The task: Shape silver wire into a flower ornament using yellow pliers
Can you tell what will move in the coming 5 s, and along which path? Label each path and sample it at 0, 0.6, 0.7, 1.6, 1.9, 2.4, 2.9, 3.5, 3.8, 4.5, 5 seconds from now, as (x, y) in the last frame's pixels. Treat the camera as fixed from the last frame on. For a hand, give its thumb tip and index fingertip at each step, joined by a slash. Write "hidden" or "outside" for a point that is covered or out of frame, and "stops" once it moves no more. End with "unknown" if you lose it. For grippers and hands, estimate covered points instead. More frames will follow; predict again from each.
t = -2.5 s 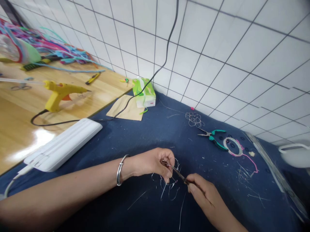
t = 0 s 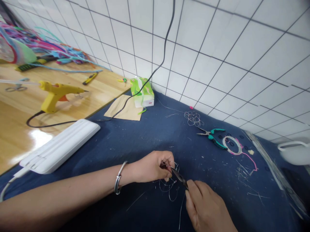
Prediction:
silver wire flower ornament: (169, 181) (168, 179) (168, 180) (168, 181) (168, 181) (167, 175) (170, 176) (171, 176) (171, 176) (167, 180) (167, 184)
yellow-handled pliers: (186, 185) (187, 182) (187, 182) (186, 184) (185, 184) (196, 180) (203, 175) stops
left hand: (171, 175)/(172, 170) (173, 174)/(172, 167) (173, 173)/(172, 168) (170, 174)/(173, 168) (170, 174)/(172, 170) (173, 169)/(174, 161) (175, 168)/(174, 160) (176, 171)/(174, 165) (176, 173)/(174, 167) (176, 164)/(177, 167) (177, 176)/(177, 171)
right hand: (190, 193)/(186, 182) (190, 191)/(188, 179) (190, 191)/(188, 179) (189, 193)/(187, 181) (190, 193)/(186, 182) (199, 190)/(196, 178) (190, 188)/(188, 176) (180, 208)/(169, 193) (180, 209)/(169, 195) (176, 202)/(167, 197) (179, 195)/(173, 192)

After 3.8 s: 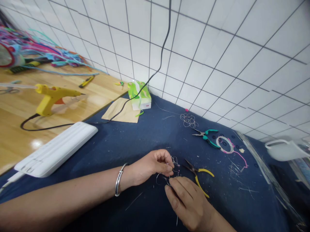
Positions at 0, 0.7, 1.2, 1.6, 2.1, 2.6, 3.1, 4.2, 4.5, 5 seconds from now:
silver wire flower ornament: (168, 173) (165, 177) (165, 180) (166, 183) (166, 186) (167, 185) (167, 187) stops
left hand: (173, 170)/(171, 165) (173, 161)/(174, 165) (174, 173)/(174, 169) (174, 171)/(174, 168) (172, 173)/(175, 174) (174, 171)/(175, 170) (172, 175)/(176, 175) (175, 174)/(174, 170) (176, 175)/(174, 173) (176, 175)/(174, 173)
right hand: (177, 202)/(166, 190) (174, 196)/(165, 192) (176, 189)/(170, 187) (179, 184)/(175, 183) (173, 185)/(171, 185) (181, 182)/(177, 181) (176, 187)/(175, 192) (182, 192)/(175, 181) (184, 194)/(176, 181) (183, 190)/(175, 180)

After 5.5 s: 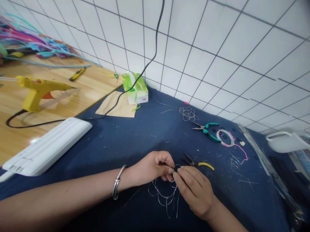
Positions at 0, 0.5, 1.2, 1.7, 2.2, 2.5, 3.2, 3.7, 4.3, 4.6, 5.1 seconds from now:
left hand: (175, 170)/(173, 169) (172, 170)/(173, 171) (171, 167)/(175, 170) (173, 168)/(174, 172) (172, 168)/(173, 170) (172, 168)/(174, 170) (172, 168)/(173, 169) (171, 169)/(172, 169) (173, 164)/(172, 165) (173, 163)/(171, 164) (174, 166)/(172, 166)
right hand: (183, 186)/(174, 176) (181, 185)/(172, 178) (178, 188)/(169, 182) (179, 187)/(172, 181) (178, 187)/(170, 182) (183, 191)/(173, 182) (178, 186)/(171, 182) (179, 185)/(171, 182) (179, 185)/(172, 183) (178, 183)/(171, 182) (179, 185)/(174, 184)

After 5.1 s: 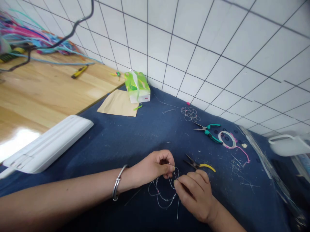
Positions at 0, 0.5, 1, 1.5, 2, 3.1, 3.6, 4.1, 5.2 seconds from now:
silver wire flower ornament: (164, 186) (165, 184) (165, 181) (167, 178) (167, 178) (165, 180) (166, 179) (165, 180) (166, 184)
yellow-handled pliers: (200, 168) (200, 168) (200, 168) (201, 169) (198, 182) (195, 185) stops
left hand: (176, 167)/(174, 167) (176, 175)/(176, 172) (176, 171)/(174, 168) (177, 167)/(176, 166) (177, 166)/(176, 166) (177, 167)/(174, 166) (177, 167)/(174, 166) (175, 167)/(174, 166) (178, 170)/(174, 168)
right hand: (181, 187)/(175, 186) (179, 193)/(174, 187) (188, 189)/(180, 178) (201, 177)/(200, 164) (195, 186)/(198, 172) (193, 187)/(195, 176) (192, 186)/(195, 176) (192, 186)/(194, 177) (193, 187)/(195, 179)

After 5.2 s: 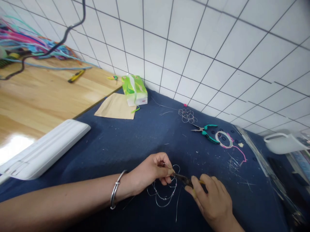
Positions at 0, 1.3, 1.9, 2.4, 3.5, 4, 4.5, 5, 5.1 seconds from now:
silver wire flower ornament: (163, 185) (163, 185) (163, 184) (164, 182) (167, 179) (167, 179) (165, 177) (163, 185) (162, 186)
yellow-handled pliers: (191, 183) (191, 187) (190, 186) (189, 186) (187, 185) (186, 185) (191, 186) (192, 187) (191, 190)
left hand: (175, 171)/(171, 169) (174, 167)/(172, 169) (173, 167)/(171, 168) (173, 165)/(170, 168) (173, 164)/(171, 168) (172, 163)/(171, 168) (172, 161)/(171, 164) (174, 165)/(171, 167) (174, 168)/(171, 169)
right hand: (191, 187)/(192, 179) (189, 191)/(189, 182) (189, 191)/(190, 181) (186, 191)/(189, 180) (183, 191)/(187, 184) (182, 190)/(189, 186) (188, 193)/(191, 182) (189, 193)/(190, 182) (187, 195)/(187, 185)

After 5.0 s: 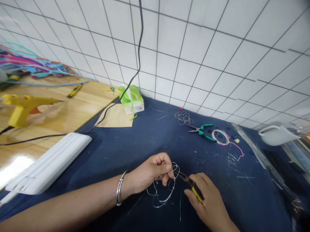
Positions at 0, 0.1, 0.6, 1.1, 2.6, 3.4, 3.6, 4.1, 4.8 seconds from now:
silver wire flower ornament: (163, 184) (163, 185) (160, 195) (160, 197) (156, 202) (160, 196) (162, 195) (164, 188) (165, 179)
yellow-handled pliers: (191, 184) (191, 186) (187, 193) (186, 196) (184, 201) (189, 194) (190, 192) (190, 185) (203, 169)
left hand: (172, 165)/(170, 167) (172, 167)/(170, 169) (173, 178)/(171, 179) (172, 181)/(170, 181) (172, 189)/(170, 188) (175, 178)/(172, 181) (174, 175)/(172, 178) (173, 169)/(172, 172) (170, 161)/(171, 164)
right hand: (189, 190)/(189, 179) (188, 192)/(187, 182) (184, 200)/(184, 190) (181, 200)/(183, 194) (180, 205)/(182, 197) (183, 198)/(186, 193) (184, 197)/(187, 190) (186, 191)/(188, 183) (180, 169)/(178, 170)

